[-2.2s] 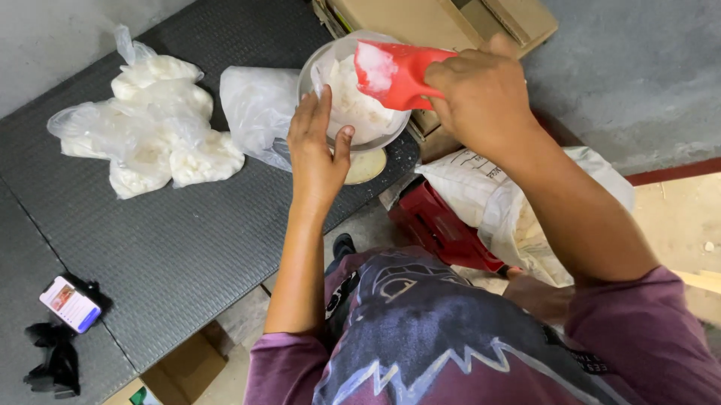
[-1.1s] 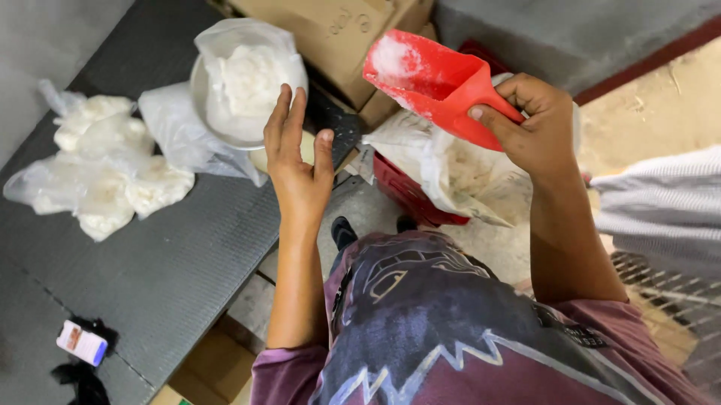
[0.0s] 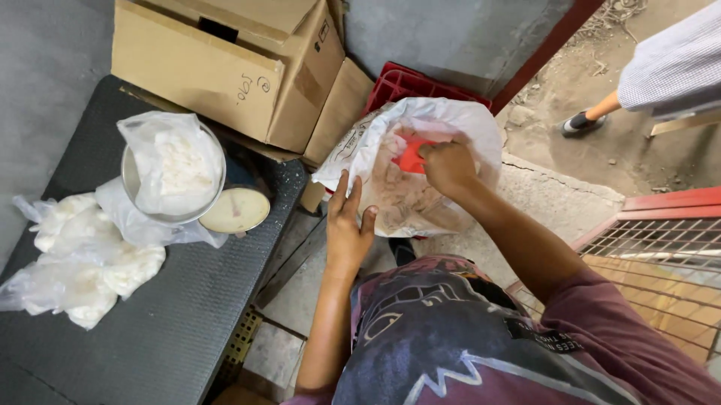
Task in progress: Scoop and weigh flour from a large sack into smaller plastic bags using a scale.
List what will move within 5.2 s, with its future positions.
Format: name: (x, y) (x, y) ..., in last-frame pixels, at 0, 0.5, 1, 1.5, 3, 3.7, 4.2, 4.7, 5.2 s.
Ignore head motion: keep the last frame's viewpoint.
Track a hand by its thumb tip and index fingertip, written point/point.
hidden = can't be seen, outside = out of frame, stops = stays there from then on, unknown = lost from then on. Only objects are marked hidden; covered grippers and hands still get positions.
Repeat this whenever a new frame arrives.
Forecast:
red plastic scoop: (415, 154) (408, 173) (413, 177) (452, 183) (143, 190) (138, 204) (177, 172) (420, 160) (426, 191)
left hand: (374, 209)/(358, 178) (374, 211)/(357, 179) (374, 210)/(357, 180) (350, 188)/(335, 161) (152, 225)/(111, 210) (139, 236)/(97, 221) (117, 250)/(71, 241) (302, 205)/(293, 177) (361, 202)/(361, 176)
right hand: (429, 164)/(426, 159) (422, 182)/(419, 169) (430, 185)/(435, 176) (486, 202)/(497, 189) (171, 193)/(152, 189) (163, 197)/(153, 197) (217, 178)/(221, 164) (462, 177)/(470, 179) (436, 203)/(444, 192)

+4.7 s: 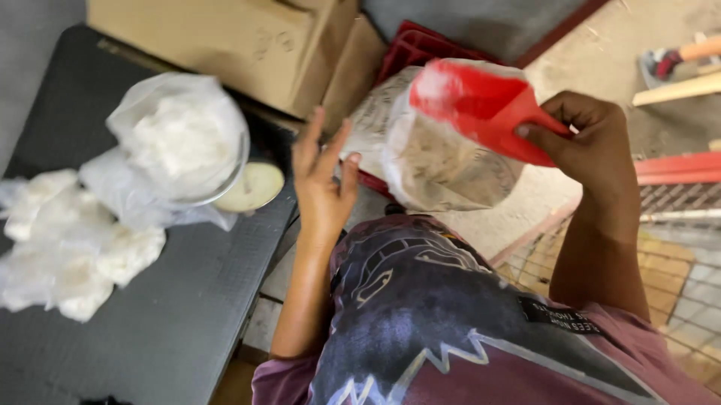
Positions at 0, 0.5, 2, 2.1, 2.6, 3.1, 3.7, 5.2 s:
red plastic scoop: (479, 108) (457, 150) (482, 138) (485, 138) (342, 118) (174, 120) (233, 126) (448, 154)
left hand: (352, 156)/(347, 123) (402, 157)/(404, 128) (391, 150)/(382, 116) (370, 149)/(355, 112) (199, 185)/(173, 170) (172, 194)/(126, 176) (156, 201)/(100, 180) (426, 164)/(425, 131)
right hand: (527, 127)/(536, 129) (468, 161)/(477, 151) (520, 149)/(527, 139) (529, 146)/(535, 136) (396, 120)/(408, 111) (211, 124)/(196, 122) (279, 132)/(290, 125) (465, 165)/(468, 149)

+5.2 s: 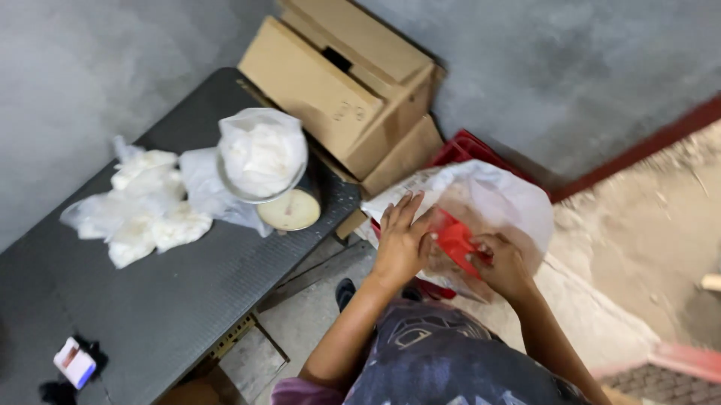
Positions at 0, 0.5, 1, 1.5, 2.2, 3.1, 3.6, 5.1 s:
red plastic scoop: (456, 242) (431, 241) (401, 240) stops
clear plastic bag of flour: (263, 153) (263, 153) (254, 161) (243, 175) (269, 194) (280, 187) (265, 200) (255, 195)
left hand: (428, 238)/(434, 210) (237, 189)/(214, 162) (180, 182)/(174, 161) (151, 194)/(139, 165) (227, 190)/(229, 168) (200, 171)/(215, 167) (212, 182)/(203, 156) (212, 168)/(216, 171)
right hand: (467, 256)/(474, 243) (307, 201)/(313, 185) (247, 141)/(254, 134) (237, 137)/(235, 117) (243, 174)/(239, 154) (263, 141)/(257, 148) (232, 188)/(218, 178) (209, 182)/(206, 172)

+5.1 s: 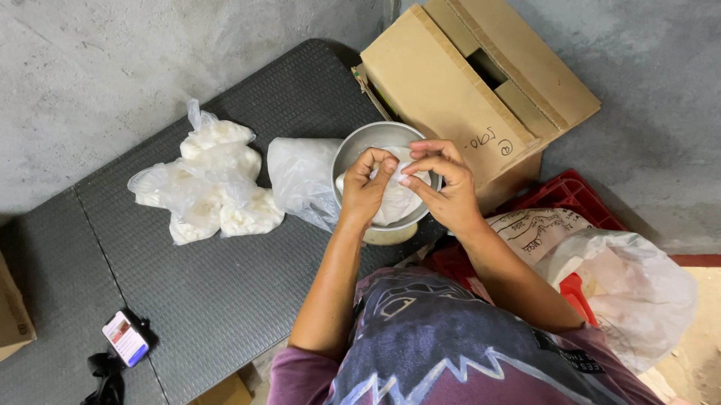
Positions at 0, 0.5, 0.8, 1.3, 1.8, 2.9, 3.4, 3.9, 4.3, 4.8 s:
clear plastic bag of flour: (391, 191) (396, 191) (397, 185) (390, 188) (390, 204) (379, 212) (272, 303) (225, 298) (199, 259) (206, 241)
left hand: (395, 161)/(396, 165) (391, 157)/(394, 158) (361, 146)/(363, 149) (341, 150)/(339, 149) (398, 222)/(384, 170) (382, 176)/(380, 169) (316, 237)/(313, 227) (267, 278)/(264, 277) (234, 253)/(232, 251) (231, 244)/(227, 235)
right hand: (402, 181)/(407, 171) (405, 180)/(409, 170) (421, 185)/(425, 176) (434, 204)/(434, 197) (403, 216)/(382, 165) (409, 166)/(394, 157) (360, 223)/(337, 216) (279, 270)/(272, 265) (245, 249)/(237, 245) (270, 253)/(269, 242)

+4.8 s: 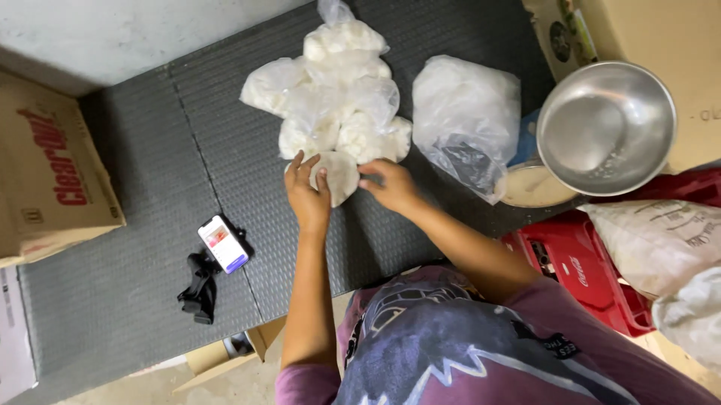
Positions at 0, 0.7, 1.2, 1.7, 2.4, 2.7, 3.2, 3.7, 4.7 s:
large bag of plastic bags: (465, 121) (457, 107) (460, 129) (483, 133) (471, 135) (470, 127) (490, 124) stops
empty clear plastic bag: hidden hidden (460, 177) (456, 198) (381, 191) (387, 198) (381, 203) (417, 202) (454, 228)
left hand: (324, 171)/(318, 159) (436, 151)/(423, 116) (406, 137)/(404, 131) (455, 197)/(448, 172) (363, 201)/(363, 186) (373, 211)/(370, 196) (366, 214)/(363, 203) (416, 225)/(411, 214) (416, 220)/(416, 212)
right hand: (361, 184)/(361, 171) (426, 139)/(421, 144) (480, 165)/(467, 158) (474, 180)/(462, 177) (478, 161)/(481, 160) (443, 151)/(456, 133) (444, 231)/(444, 210) (431, 215)/(427, 190) (477, 236)/(464, 220)

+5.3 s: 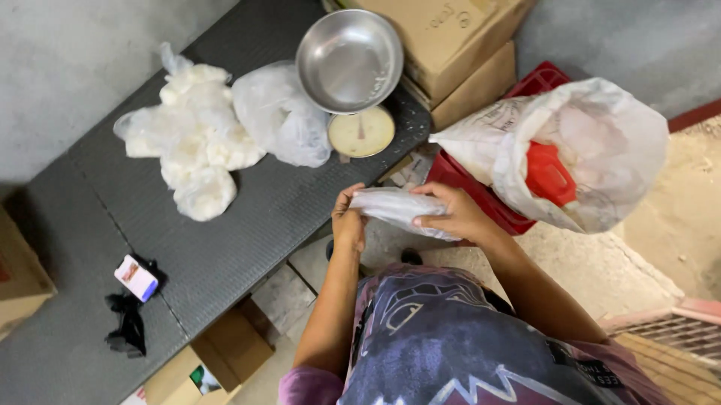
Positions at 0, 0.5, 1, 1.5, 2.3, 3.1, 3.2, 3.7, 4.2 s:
empty clear plastic bag: (400, 210) (421, 205) (416, 156) (399, 68) (360, 52) (349, 50) (348, 51) (364, 60) (356, 45)
left hand: (361, 200)/(362, 186) (374, 202)/(377, 186) (405, 176)/(402, 153) (347, 81)/(347, 60) (328, 86)/(327, 65) (320, 91)/(317, 37) (318, 97)/(315, 39) (337, 102)/(340, 63) (346, 100)/(332, 61)
right hand: (419, 216)/(414, 192) (453, 192)/(445, 172) (417, 141)/(439, 102) (470, 62)/(465, 51) (385, 68)/(387, 26) (386, 69)/(393, 39) (391, 71)/(392, 39) (394, 74)/(371, 32) (370, 102)/(365, 46)

